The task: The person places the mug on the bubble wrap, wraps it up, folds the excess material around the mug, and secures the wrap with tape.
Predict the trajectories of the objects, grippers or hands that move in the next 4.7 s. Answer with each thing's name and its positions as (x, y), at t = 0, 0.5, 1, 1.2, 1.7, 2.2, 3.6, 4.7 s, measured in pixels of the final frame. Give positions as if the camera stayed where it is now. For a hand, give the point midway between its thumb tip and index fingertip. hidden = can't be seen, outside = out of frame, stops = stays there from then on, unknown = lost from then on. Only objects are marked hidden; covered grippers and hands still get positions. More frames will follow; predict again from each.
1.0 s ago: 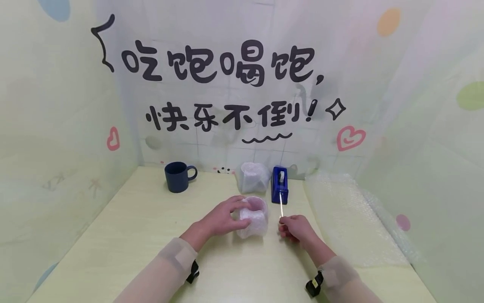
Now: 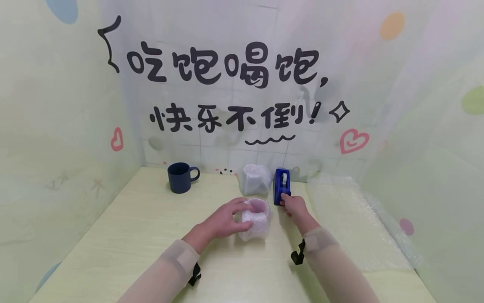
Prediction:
strip of clear tape: (284, 194) (282, 201) (280, 198) (278, 198) (258, 198) (254, 196) (252, 200) hidden
left hand: (246, 217) (247, 217) (246, 215) (246, 213) (245, 208) (249, 212) stops
right hand: (276, 198) (273, 202) (272, 193) (271, 192) (255, 193) (248, 188) (250, 195) (245, 201)

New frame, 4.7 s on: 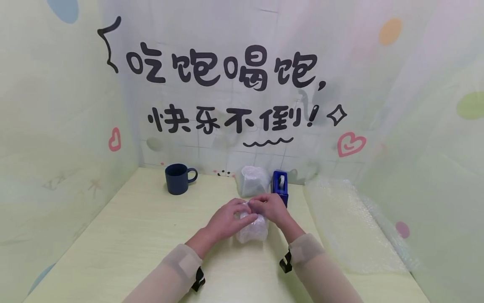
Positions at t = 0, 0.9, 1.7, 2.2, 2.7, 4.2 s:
pink mug in bubble wrap: (252, 224) (252, 223) (252, 221) (250, 218) (243, 221) (225, 180)
left hand: (248, 217) (247, 222) (240, 195) (234, 196) (220, 207) (209, 178)
right hand: (243, 202) (244, 202) (259, 205) (248, 234) (249, 225) (228, 189)

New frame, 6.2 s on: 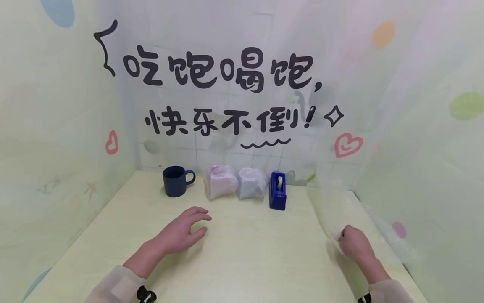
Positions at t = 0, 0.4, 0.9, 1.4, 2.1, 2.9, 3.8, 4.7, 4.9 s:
dark blue mug: (175, 181) (175, 181) (175, 181) (175, 181) (175, 181) (175, 181) (175, 184) (237, 213) (247, 226)
clear bubble wrap sheet: (354, 215) (339, 207) (270, 207) (239, 255) (240, 256) stops
left hand: (202, 224) (199, 220) (187, 200) (201, 239) (199, 250) (165, 174) (166, 178) (229, 209) (238, 221)
right hand: (334, 237) (325, 227) (289, 243) (270, 272) (272, 250) unknown

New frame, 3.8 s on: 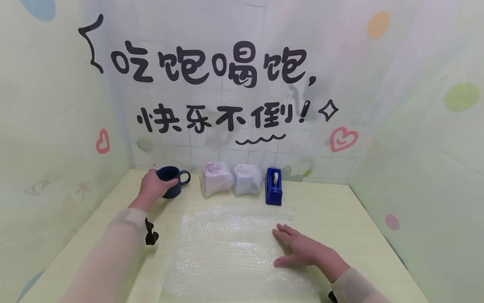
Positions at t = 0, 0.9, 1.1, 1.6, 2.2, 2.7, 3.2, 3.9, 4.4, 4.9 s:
dark blue mug: (169, 183) (231, 211) (242, 224) (245, 230) stops
left hand: (160, 177) (224, 207) (234, 219) (239, 223) (241, 224) (240, 226) (239, 227) (239, 227) (240, 226) (229, 216)

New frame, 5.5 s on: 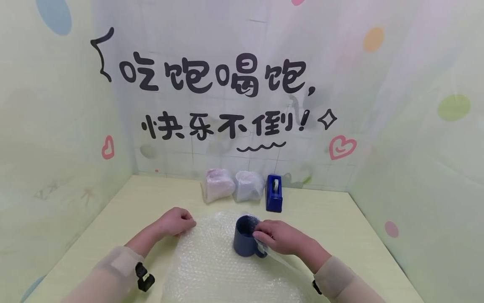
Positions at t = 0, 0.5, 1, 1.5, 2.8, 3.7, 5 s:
dark blue mug: (247, 237) (246, 236) (248, 237) (249, 235) (247, 228) stops
clear bubble wrap sheet: (232, 260) (241, 261) (246, 264) (247, 261) (252, 252) (257, 247) (246, 228)
left hand: (188, 223) (224, 217) (235, 230) (234, 235) (235, 228) (236, 225) (235, 214)
right hand: (249, 236) (249, 236) (249, 237) (249, 235) (247, 220) (242, 274) (240, 210)

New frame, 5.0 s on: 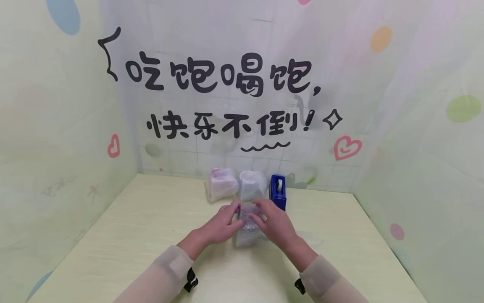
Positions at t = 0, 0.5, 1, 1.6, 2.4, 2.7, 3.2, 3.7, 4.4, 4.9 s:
clear bubble wrap sheet: (250, 228) (251, 229) (250, 233) (252, 234) (254, 239) (255, 240) (256, 245) (256, 237) (252, 232) (253, 231)
left hand: (239, 214) (241, 216) (237, 223) (244, 231) (239, 221) (243, 223) (245, 226) (246, 226) (247, 226) (245, 222)
right hand: (245, 209) (251, 220) (247, 227) (247, 226) (252, 227) (252, 229) (264, 272) (264, 233) (252, 216) (254, 215)

